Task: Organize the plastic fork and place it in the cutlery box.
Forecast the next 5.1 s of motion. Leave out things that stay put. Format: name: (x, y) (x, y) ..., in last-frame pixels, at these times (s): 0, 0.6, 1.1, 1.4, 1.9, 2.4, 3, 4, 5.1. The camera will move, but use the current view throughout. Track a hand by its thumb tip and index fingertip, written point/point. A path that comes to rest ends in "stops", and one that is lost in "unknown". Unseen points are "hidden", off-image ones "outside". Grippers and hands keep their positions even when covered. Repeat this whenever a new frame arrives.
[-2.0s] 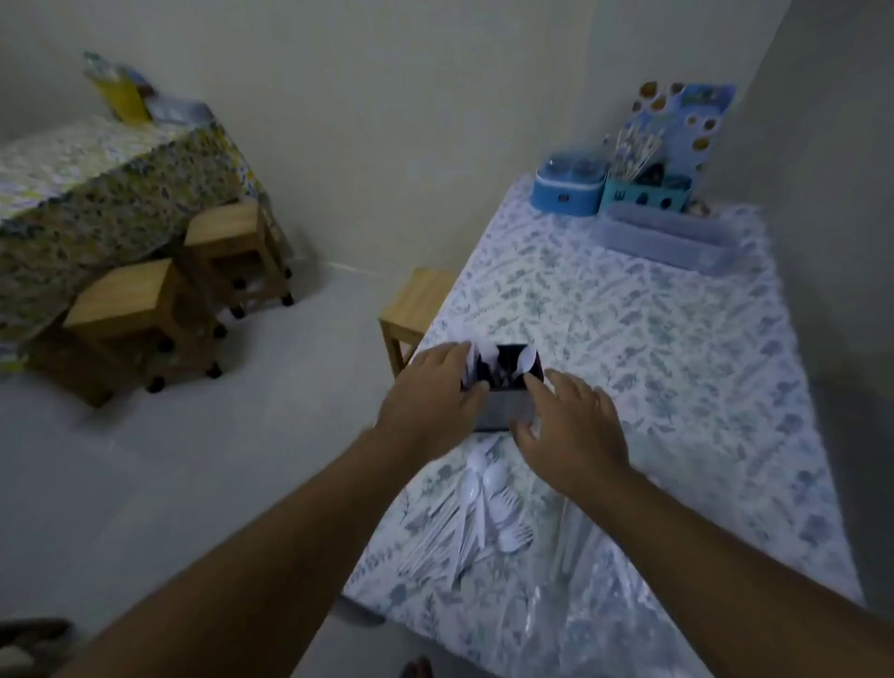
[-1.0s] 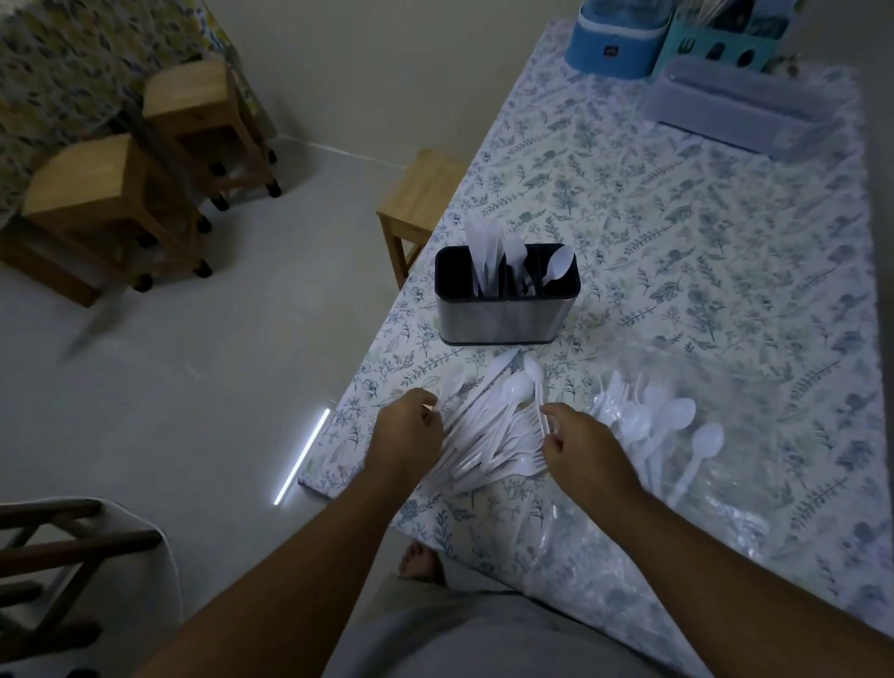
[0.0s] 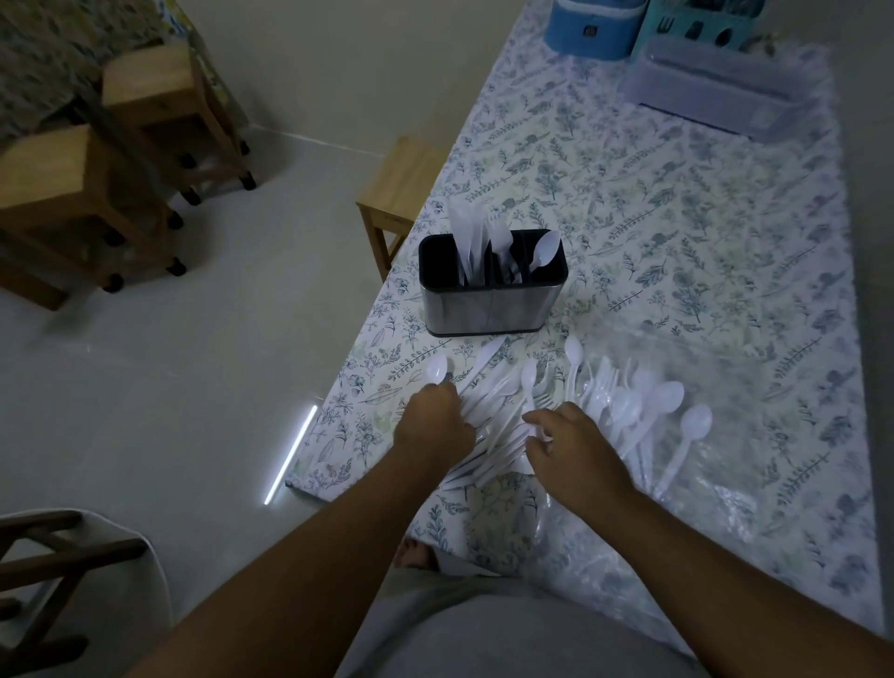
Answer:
bunch of white plastic knives: (483, 400) (474, 417) (456, 403) (523, 405) (525, 420) (550, 439) (551, 449) (570, 457) (570, 473)
left hand: (466, 423)/(455, 408) (467, 432)/(455, 420) (475, 423)/(457, 414) (507, 424)/(509, 427) (458, 387)/(473, 392) (452, 417)/(443, 424) (447, 410)/(443, 407) (461, 435)/(451, 416) (472, 445)/(461, 451)
right hand: (530, 435)/(522, 412) (522, 439)/(509, 424) (513, 420)/(504, 408) (497, 388)/(485, 413) (514, 397)/(516, 384) (523, 419)/(516, 416) (517, 422)/(517, 424) (527, 426)/(528, 432) (542, 422)/(530, 444)

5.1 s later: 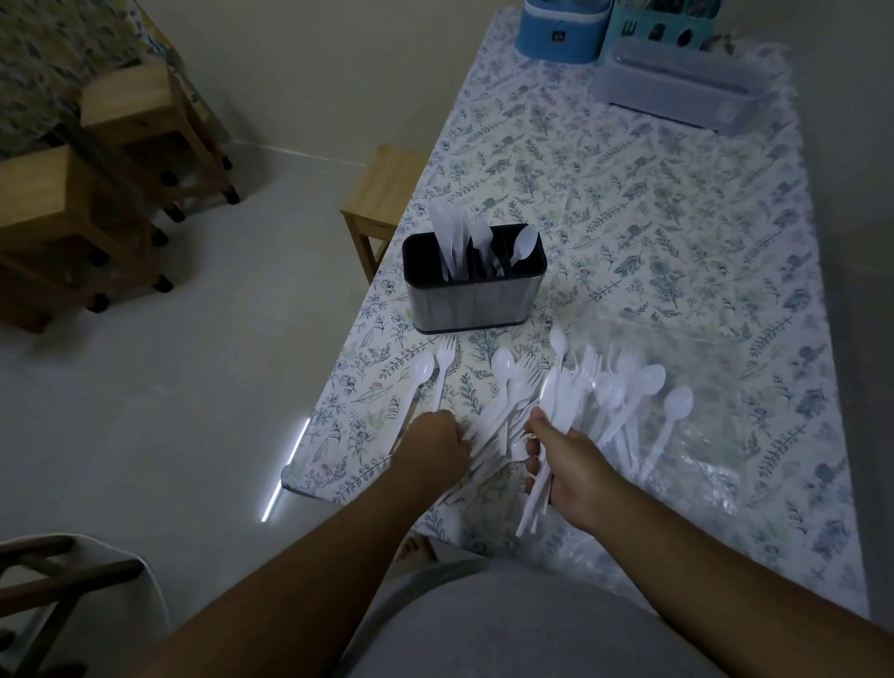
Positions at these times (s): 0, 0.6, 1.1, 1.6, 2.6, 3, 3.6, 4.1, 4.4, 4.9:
bunch of white plastic knives: (550, 440) (532, 425) (568, 433) (569, 438) (567, 445) (558, 438) (585, 433) (586, 432) (588, 423) (558, 353)
left hand: (464, 437)/(453, 444) (498, 428)/(500, 431) (467, 424)/(463, 417) (473, 440)/(463, 436) (474, 448)/(462, 447) (531, 450)/(521, 454) (488, 458)/(483, 455) (514, 469)/(501, 412) (506, 435)/(494, 409) (483, 357)/(518, 369)
right hand: (531, 409)/(520, 431) (499, 407)/(490, 421) (554, 399)/(541, 423) (528, 431)/(538, 429) (533, 428)/(533, 430) (524, 418)/(520, 435) (558, 415)/(558, 421) (557, 406)/(558, 426) (572, 387)/(565, 408) (518, 349)/(515, 369)

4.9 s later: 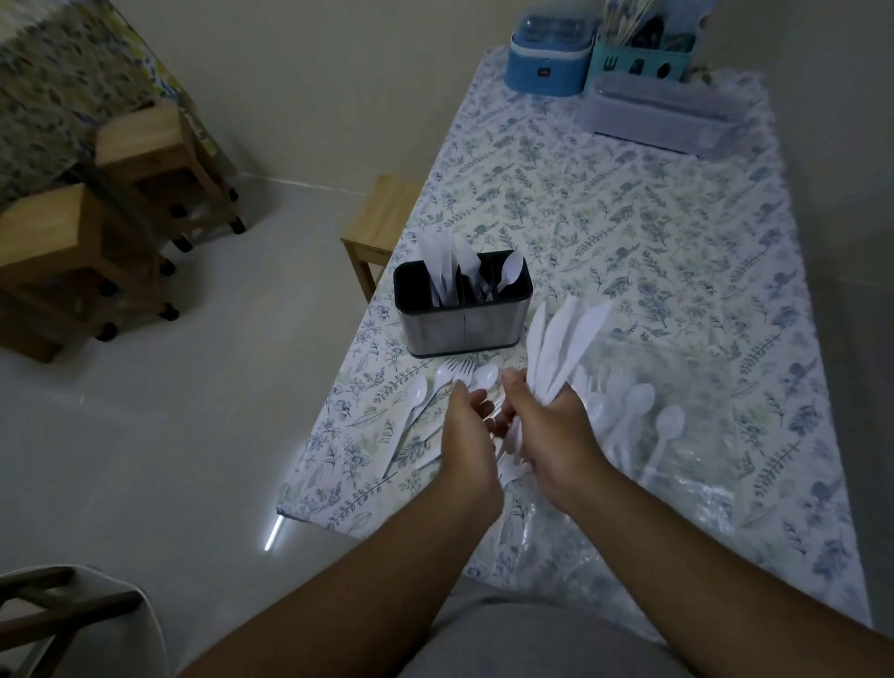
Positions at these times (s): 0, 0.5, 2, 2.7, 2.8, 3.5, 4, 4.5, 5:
bunch of white plastic knives: (545, 375) (516, 376) (441, 262) (441, 282) stops
bunch of white plastic forks: (454, 380) (454, 380) (454, 380) (454, 380) (454, 380) (454, 380) (550, 393) (558, 405) (545, 426)
left hand: (470, 381)/(506, 392) (517, 401)/(528, 425) (437, 278)/(443, 273) (442, 383)/(430, 373) (452, 369)/(434, 369) (492, 361)/(484, 375) (476, 376)/(471, 381) (479, 427)/(477, 423) (517, 442)/(525, 443)
right hand: (503, 372)/(501, 391) (536, 381)/(507, 398) (443, 274)/(437, 260) (490, 411)/(479, 401) (492, 424)/(479, 414) (505, 405)/(503, 389) (547, 424)/(532, 412) (539, 426)/(524, 414) (528, 424)/(513, 427)

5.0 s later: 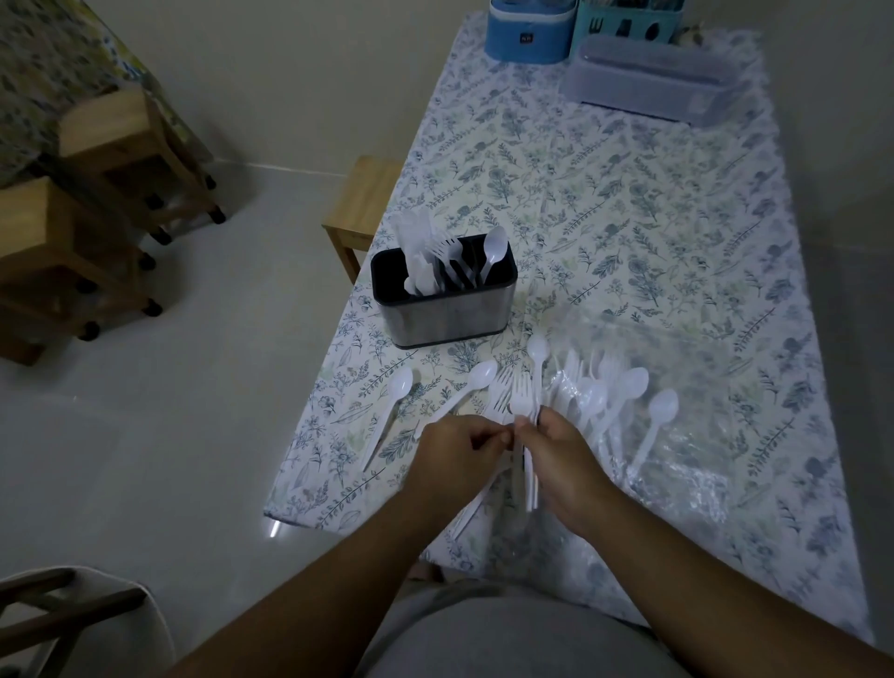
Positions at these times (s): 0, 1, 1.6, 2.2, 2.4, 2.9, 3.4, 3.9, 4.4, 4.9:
bunch of white plastic forks: (524, 433) (537, 455) (556, 453) (543, 459) (538, 454) (534, 462) (533, 460) (521, 441) stops
left hand: (506, 434)/(514, 434) (524, 461)/(543, 457) (488, 478)/(485, 460) (521, 467)/(522, 453) (520, 453)/(530, 457) (516, 450)/(530, 456) (513, 449)/(529, 451) (518, 428)/(522, 439) (510, 425)/(511, 417) (499, 423)/(493, 407)
right hand: (517, 414)/(502, 418) (531, 438)/(524, 424) (543, 449)/(530, 443) (541, 441)/(523, 459) (539, 446)/(519, 443) (527, 456)/(509, 459) (524, 448)/(505, 443) (528, 439)/(522, 403) (523, 439)/(502, 415) (524, 426)/(505, 403)

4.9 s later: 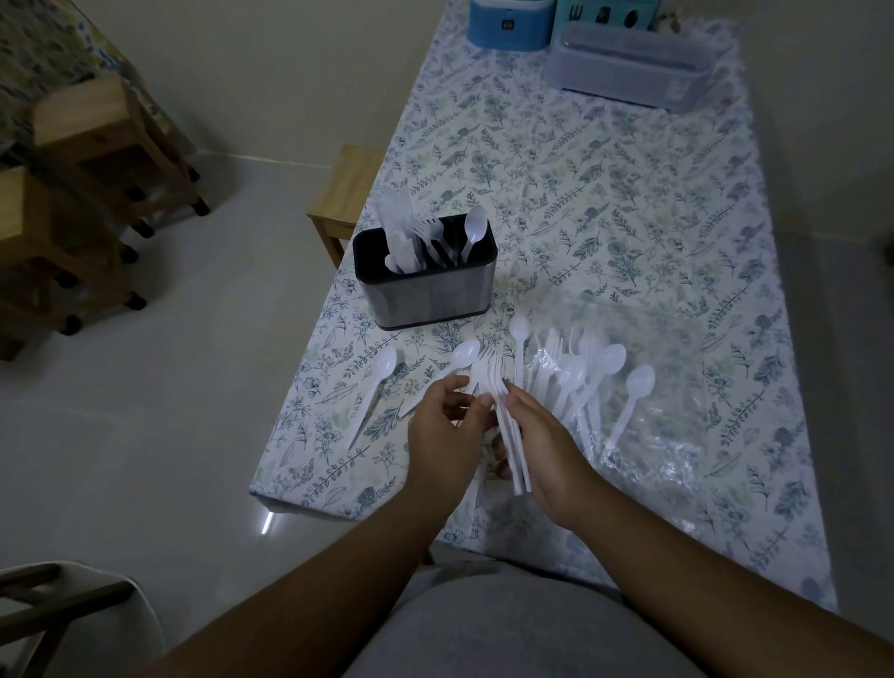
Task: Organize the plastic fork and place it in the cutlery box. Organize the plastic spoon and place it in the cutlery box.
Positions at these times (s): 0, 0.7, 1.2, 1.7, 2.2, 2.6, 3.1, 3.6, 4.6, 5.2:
bunch of white plastic forks: (503, 419) (496, 426) (499, 440) (531, 433) (514, 427) (513, 427) (529, 424) (509, 423) (455, 195) (441, 229)
left hand: (480, 396)/(474, 381) (483, 407)/(485, 405) (474, 406)/(476, 407) (471, 432)/(474, 413) (495, 422)/(498, 408) (491, 425)/(504, 413) (460, 417)/(465, 393) (491, 432)/(498, 415) (433, 213)/(439, 184) (399, 343)/(396, 327)
right hand: (504, 398)/(486, 377) (499, 412)/(489, 389) (496, 436)/(482, 437) (522, 426)/(511, 431) (506, 418)/(493, 419) (503, 423)/(492, 421) (516, 421)/(510, 418) (497, 432)/(500, 439) (455, 209)/(444, 194) (471, 311)/(465, 299)

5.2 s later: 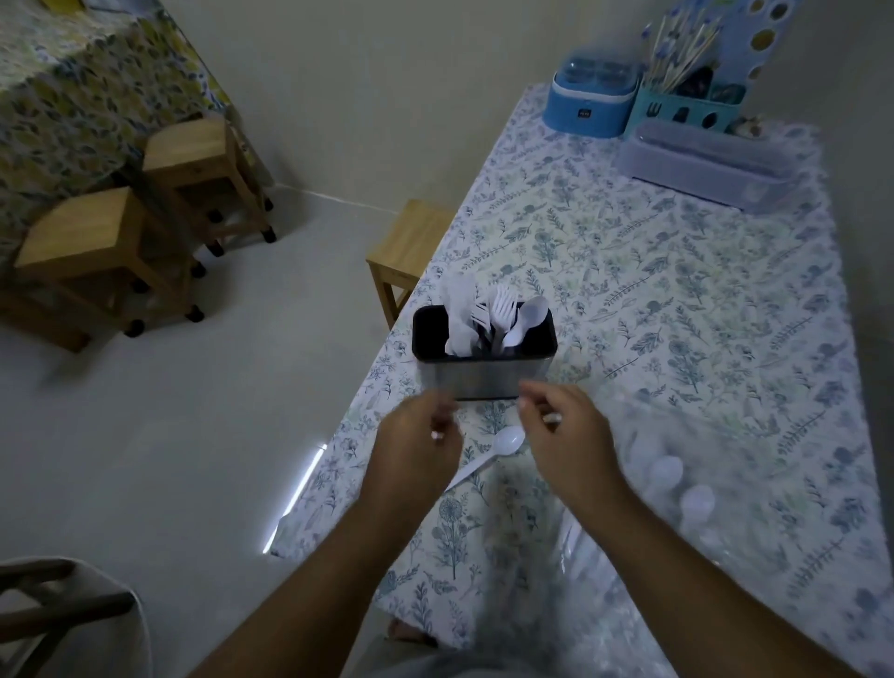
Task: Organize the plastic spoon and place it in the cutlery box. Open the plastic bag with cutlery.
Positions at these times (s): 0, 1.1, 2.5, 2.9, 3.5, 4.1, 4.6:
white plastic spoon: hidden (610, 486) (598, 493) (570, 419) (560, 273) (532, 320) (532, 320)
white plastic spoon: (569, 440) (569, 440) (575, 487) (571, 419) (560, 273) (532, 320) (532, 320)
white plastic spoon: (492, 453) (610, 486) (598, 493) (570, 419) (560, 273) (532, 320) (532, 320)
left hand: (445, 428)/(445, 409) (590, 502)/(593, 503) (580, 488)/(572, 472) (568, 431)/(580, 427) (547, 282)/(557, 277) (579, 484)/(590, 476) (576, 581)/(601, 556)
right hand: (524, 408)/(518, 392) (601, 490)/(590, 489) (606, 501)/(582, 481) (575, 440)/(570, 403) (559, 294)/(568, 260) (597, 465)/(585, 450) (635, 656)/(620, 608)

